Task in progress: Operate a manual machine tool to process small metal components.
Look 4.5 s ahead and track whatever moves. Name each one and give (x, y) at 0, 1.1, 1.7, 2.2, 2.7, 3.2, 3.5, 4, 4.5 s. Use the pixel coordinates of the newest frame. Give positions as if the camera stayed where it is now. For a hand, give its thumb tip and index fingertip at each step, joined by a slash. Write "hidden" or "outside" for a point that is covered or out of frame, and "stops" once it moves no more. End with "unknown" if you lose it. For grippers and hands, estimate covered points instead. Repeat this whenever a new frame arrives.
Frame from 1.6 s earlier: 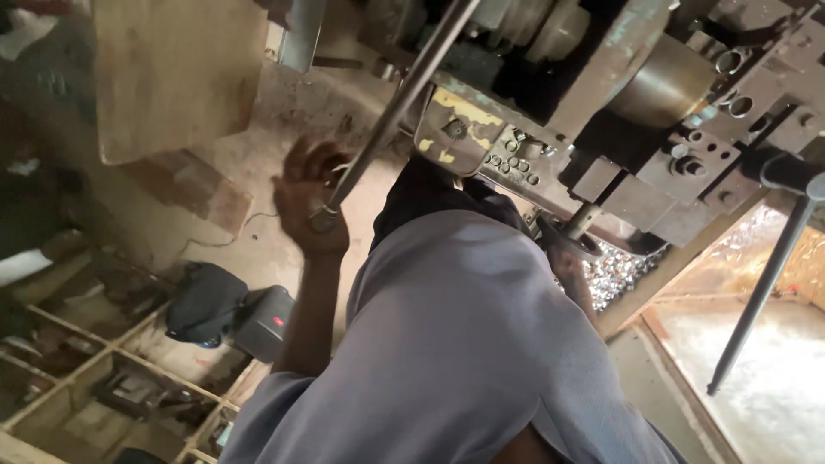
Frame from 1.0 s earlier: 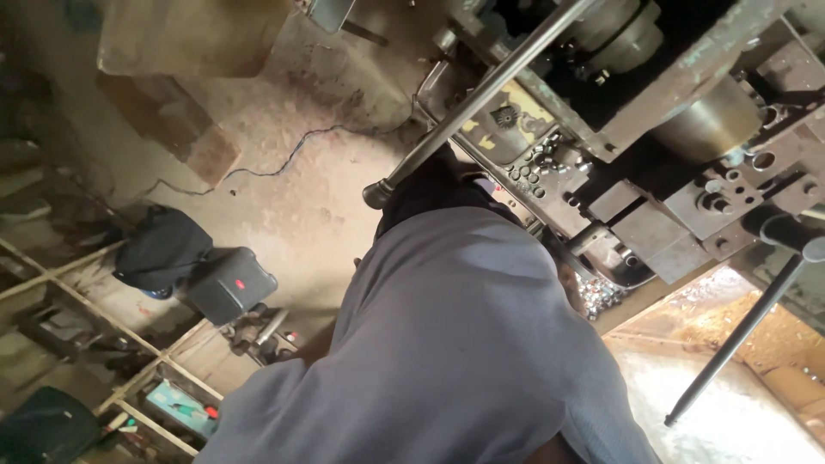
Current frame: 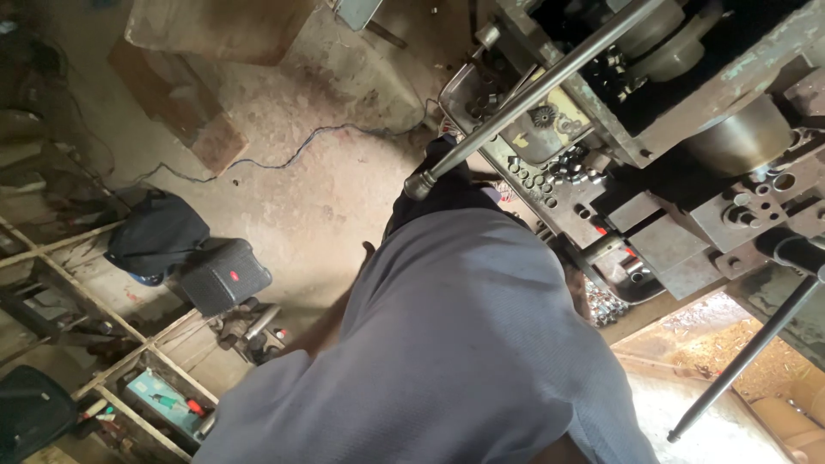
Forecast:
long steel lever: (520, 106) (375, 87) (395, 39) (425, 36) (481, 39) (497, 31) (501, 22) (491, 15) (477, 15)
round metal handwheel: (575, 262) (568, 228) (570, 242) (582, 272) (580, 295) (576, 306) (559, 305) (562, 305) (555, 300)
left hand: (320, 224)/(331, 223) (258, 209)/(230, 202) (254, 180)/(200, 171) (261, 160)/(231, 133) (324, 122)/(294, 105) (338, 108)/(320, 75) (341, 96)/(317, 65) (320, 88)/(306, 46) (345, 82)/(298, 51)
right hand: (543, 241)/(539, 228) (542, 221)/(537, 219) (543, 238)/(544, 228) (564, 292)/(548, 290) (581, 307)/(552, 305) (631, 345)/(587, 308) (612, 346)/(571, 308) (566, 305)/(539, 297) (525, 292)/(515, 286)

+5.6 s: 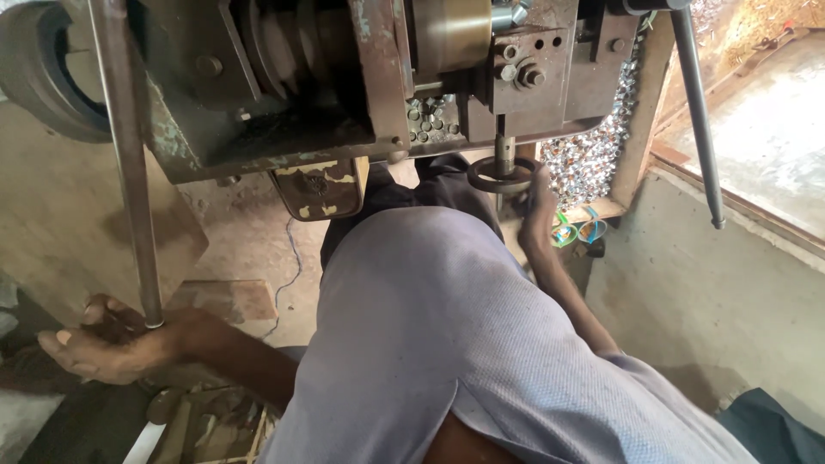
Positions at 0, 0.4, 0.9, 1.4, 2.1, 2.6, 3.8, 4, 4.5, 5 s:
left hand: (101, 309)/(65, 337) (93, 306)/(61, 337) (132, 310)/(67, 341) (134, 297)/(73, 352) (127, 301)/(61, 328) (132, 302)/(66, 330) (111, 299)/(65, 327) (134, 300)/(75, 339) (101, 300)/(57, 343) (119, 293)/(66, 338)
right hand: (547, 169)/(519, 162) (569, 156)/(523, 160) (543, 167)/(512, 174) (525, 196)/(509, 198) (514, 196)/(507, 194) (562, 161)/(522, 165) (484, 179)/(483, 179) (525, 195)/(510, 194) (478, 186)/(475, 172) (478, 188)/(471, 188)

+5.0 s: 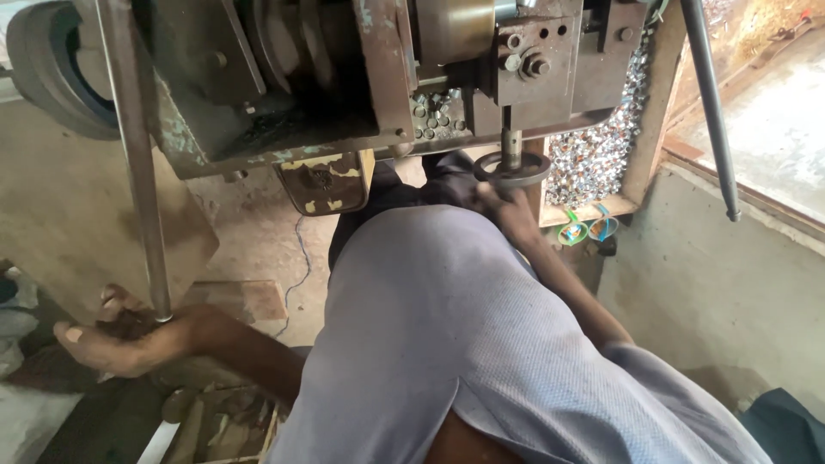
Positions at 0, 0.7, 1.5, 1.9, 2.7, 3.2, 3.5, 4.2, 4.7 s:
left hand: (131, 290)/(81, 333) (122, 302)/(82, 328) (132, 301)/(79, 328) (118, 289)/(79, 330) (154, 301)/(76, 324) (154, 293)/(80, 320) (153, 290)/(81, 321) (149, 292)/(104, 338) (162, 297)/(80, 331)
right hand: (484, 186)/(477, 187) (577, 150)/(527, 155) (504, 188)/(496, 193) (496, 169)/(492, 158) (569, 156)/(525, 158) (576, 150)/(526, 153) (517, 167)/(503, 175) (495, 178)/(484, 168) (532, 179)/(521, 172)

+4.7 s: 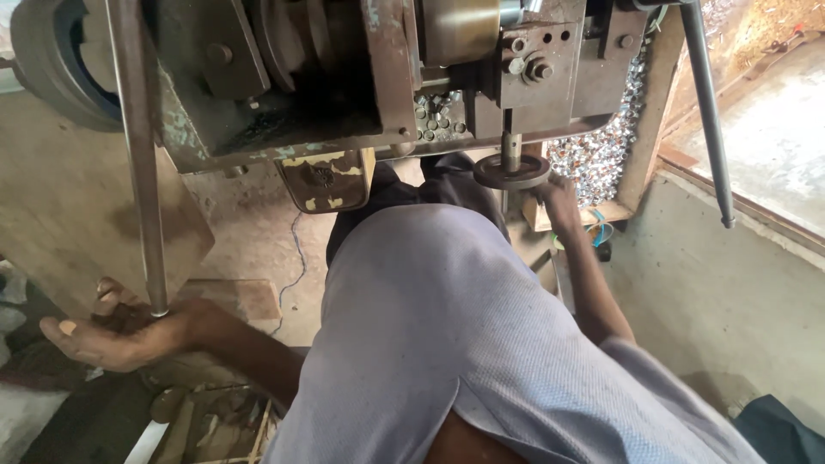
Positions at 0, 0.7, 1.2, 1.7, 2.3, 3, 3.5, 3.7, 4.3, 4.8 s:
left hand: (153, 294)/(67, 327) (147, 302)/(75, 322) (142, 290)/(81, 317) (128, 325)/(73, 318) (135, 285)/(62, 323) (130, 298)/(67, 319) (147, 289)/(76, 320) (148, 292)/(76, 317) (150, 277)/(81, 324) (136, 289)/(68, 320)
right hand: (528, 183)/(517, 175) (573, 155)/(530, 157) (549, 166)/(517, 178) (524, 197)/(506, 197) (485, 197)/(480, 187) (571, 156)/(526, 158) (571, 151)/(524, 158) (543, 161)/(514, 164) (472, 186)/(476, 181) (509, 195)/(498, 191)

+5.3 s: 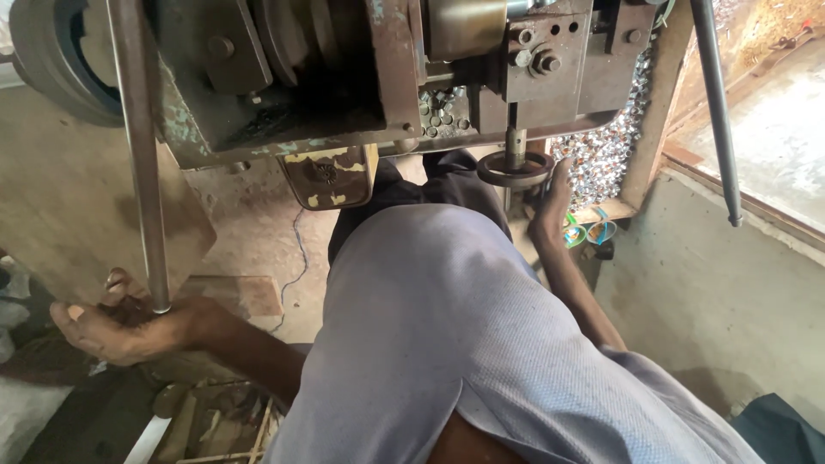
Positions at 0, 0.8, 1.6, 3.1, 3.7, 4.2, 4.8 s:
left hand: (152, 274)/(75, 308) (143, 273)/(76, 299) (154, 282)/(117, 313) (148, 278)/(78, 300) (152, 274)/(82, 302) (114, 279)/(71, 319) (151, 271)/(76, 305)
right hand: (562, 164)/(525, 167) (582, 154)/(533, 157) (504, 175)/(495, 161) (580, 147)/(532, 155) (541, 187)/(529, 193) (483, 173)/(483, 167) (529, 174)/(505, 182)

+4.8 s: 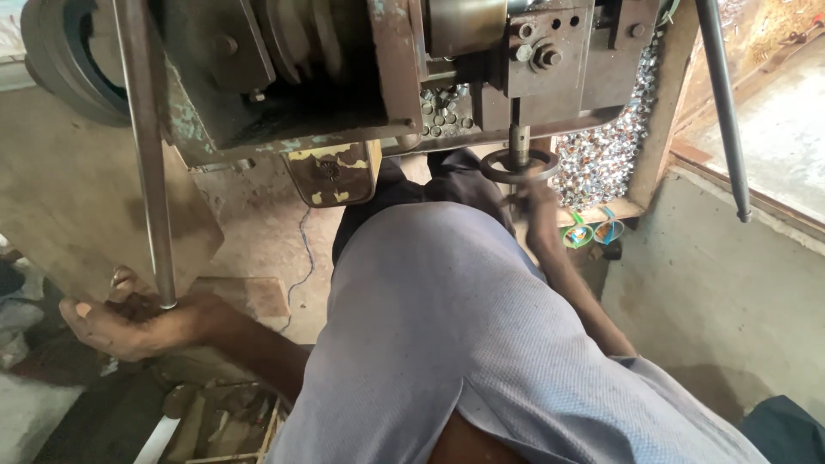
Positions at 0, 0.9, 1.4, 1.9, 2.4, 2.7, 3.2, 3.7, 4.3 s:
left hand: (157, 272)/(83, 305) (139, 284)/(81, 299) (149, 267)/(91, 309) (125, 282)/(77, 299) (140, 274)/(81, 304) (134, 285)/(79, 300) (150, 274)/(86, 302) (156, 274)/(92, 299) (121, 301)/(82, 296)
right hand: (532, 174)/(508, 183) (544, 163)/(520, 169) (501, 191)/(494, 195) (481, 191)/(483, 188) (540, 170)/(513, 186) (584, 152)/(534, 153) (584, 154)/(535, 161) (541, 190)/(527, 191) (485, 189)/(478, 193)

